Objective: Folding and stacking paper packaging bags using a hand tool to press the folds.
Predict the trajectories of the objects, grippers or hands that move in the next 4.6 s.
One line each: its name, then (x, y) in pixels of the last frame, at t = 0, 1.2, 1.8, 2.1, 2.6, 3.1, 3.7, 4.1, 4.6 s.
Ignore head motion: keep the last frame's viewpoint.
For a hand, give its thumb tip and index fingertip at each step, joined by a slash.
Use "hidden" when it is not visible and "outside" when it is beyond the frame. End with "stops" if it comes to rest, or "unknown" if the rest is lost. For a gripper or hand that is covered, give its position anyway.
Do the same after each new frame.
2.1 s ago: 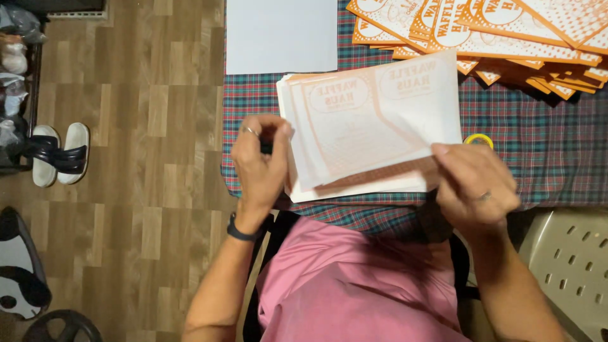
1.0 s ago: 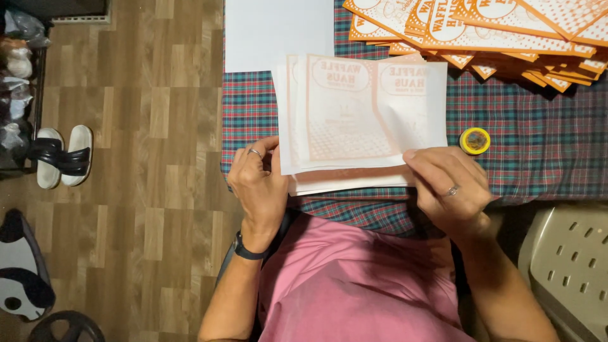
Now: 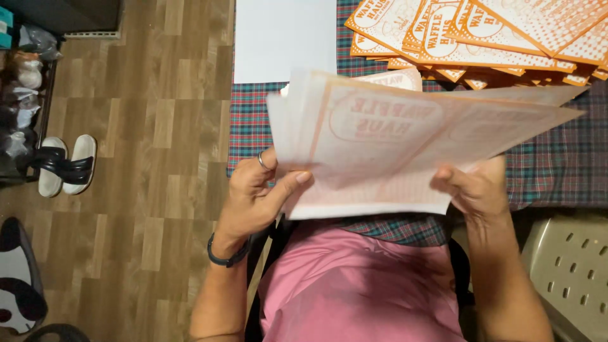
bunch of white and orange printed paper sheets: (394, 147) (382, 157) (381, 139) (381, 138) (387, 133) (386, 131) (386, 130) (381, 134) (385, 137)
left hand: (305, 176)/(302, 166) (333, 158)/(331, 153) (331, 157)/(321, 144) (330, 157)/(320, 145) (337, 159)/(326, 148) (336, 153)/(330, 151) stops
right hand: (439, 167)/(468, 122) (422, 150)/(427, 137) (416, 155)/(431, 134) (417, 154)/(428, 134) (415, 150)/(438, 131) (417, 147)/(446, 138) (418, 149)/(463, 130) (415, 149)/(431, 133) (415, 148)/(422, 139)

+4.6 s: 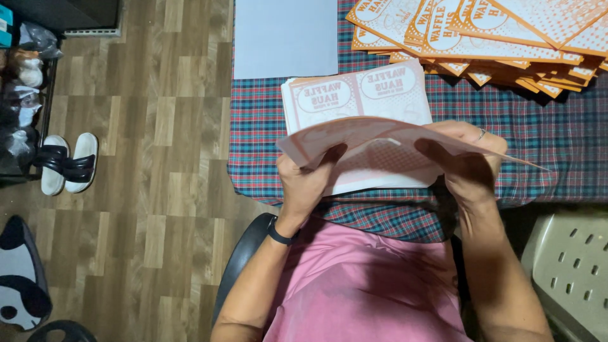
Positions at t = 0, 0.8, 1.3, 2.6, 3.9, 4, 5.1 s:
bunch of white and orange printed paper sheets: (388, 131) (389, 121) (388, 121) (395, 115) (381, 119) (381, 119) (389, 118)
left hand: (342, 150)/(332, 151) (339, 148)/(330, 154) (340, 151)/(333, 149) (333, 136)/(324, 142) (333, 142)/(329, 132) (333, 142)/(327, 131) (339, 141)/(332, 133)
right hand: (418, 142)/(426, 132) (417, 136)/(439, 124) (417, 134)/(441, 118) (423, 124)/(452, 102) (415, 131)/(419, 116) (412, 137)/(427, 120) (419, 129)/(443, 113)

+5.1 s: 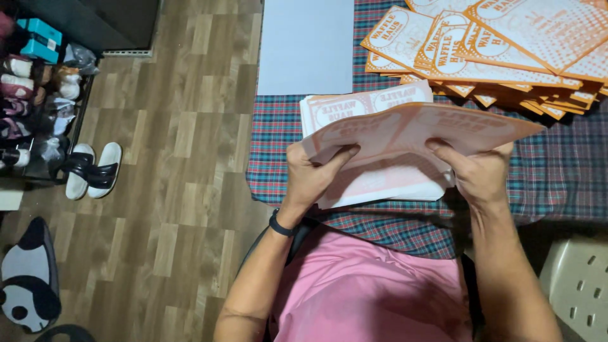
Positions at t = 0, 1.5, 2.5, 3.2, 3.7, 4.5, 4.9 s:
bunch of white and orange printed paper sheets: (401, 131) (401, 126) (402, 125) (450, 98) (455, 104) (458, 116) (417, 145)
left hand: (355, 150)/(348, 142) (351, 144)/(344, 136) (346, 137)/(341, 133) (348, 152)/(344, 152) (373, 166)/(360, 152) (324, 154)/(311, 113) (350, 158)/(362, 156)
right hand: (430, 143)/(453, 128) (436, 134)/(470, 110) (432, 135)/(474, 108) (476, 106)/(520, 69) (491, 110)/(525, 82) (500, 115)/(524, 101) (474, 137)/(473, 122)

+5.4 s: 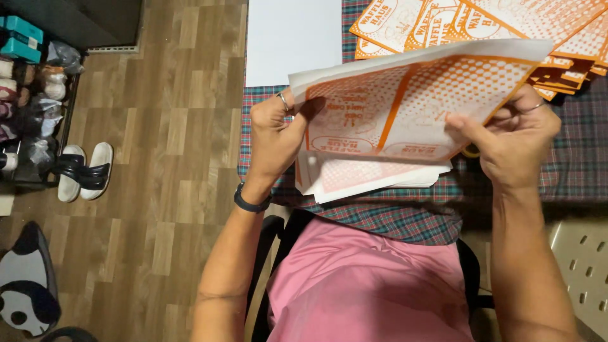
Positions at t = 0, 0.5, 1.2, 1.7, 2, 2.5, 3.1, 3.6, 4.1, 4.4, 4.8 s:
bunch of white and orange printed paper sheets: (397, 105) (386, 98) (379, 97) (384, 95) (384, 92) (387, 103) (387, 109) (392, 46) (369, 120) stops
left hand: (316, 102)/(319, 98) (324, 106)/(309, 103) (326, 113)/(321, 122) (330, 116)/(323, 108) (329, 113)/(324, 104) (326, 111)/(320, 116) (323, 107)/(328, 107) (342, 69)/(284, 19) (348, 170)/(348, 169) (347, 177)/(348, 168) (340, 182)/(341, 178)
right hand: (450, 116)/(484, 97) (439, 107)/(477, 89) (421, 109)/(434, 107) (419, 119)/(448, 96) (414, 113)/(438, 94) (443, 99)/(479, 58) (423, 97)/(438, 59) (521, 37)/outside (388, 159)/(390, 163) (386, 173)/(386, 169) (383, 177)/(381, 173)

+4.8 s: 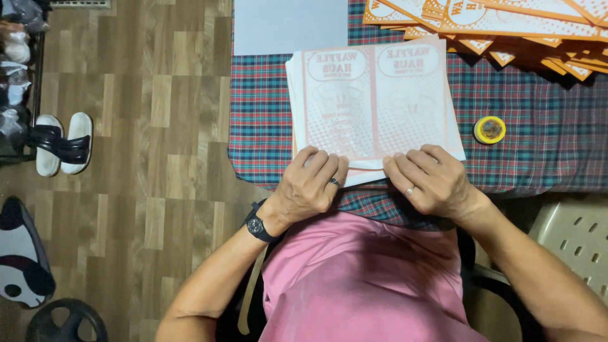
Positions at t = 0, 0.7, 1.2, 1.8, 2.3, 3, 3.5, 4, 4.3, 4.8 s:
left hand: (341, 172)/(341, 166) (343, 172)/(343, 172) (322, 169)/(313, 169) (317, 161)/(313, 160) (313, 161)/(307, 158) (310, 154)/(304, 159) (310, 156)/(305, 157) (308, 153)/(303, 161) (308, 152)/(304, 159) (309, 156)/(283, 145)
right hand: (388, 168)/(386, 162) (385, 159)/(387, 158) (388, 151)/(392, 162) (387, 153)/(392, 162) (397, 155)/(388, 162) (388, 155)/(390, 147) stops

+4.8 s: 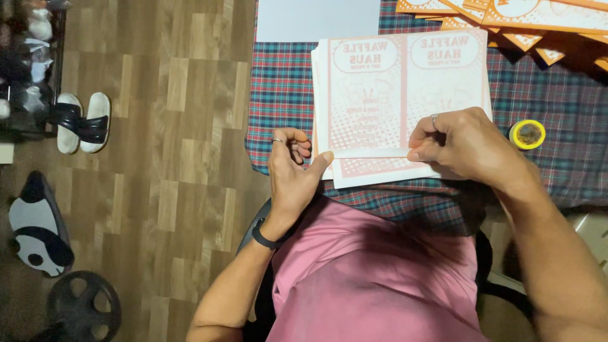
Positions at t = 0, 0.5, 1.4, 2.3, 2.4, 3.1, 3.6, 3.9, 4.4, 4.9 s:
left hand: (330, 154)/(304, 141) (325, 148)/(352, 153) (361, 180)/(360, 156) (387, 198)/(395, 155) (386, 195)/(399, 154) (370, 175)/(425, 154) stops
right hand: (415, 155)/(416, 151) (416, 153)/(416, 151) (415, 157)/(419, 150) (423, 157)/(425, 152) (424, 156)/(426, 152) (451, 155)/(454, 153) (449, 153)/(453, 151) (463, 156)/(471, 151) (463, 155)/(474, 147) (503, 149)/(524, 133)

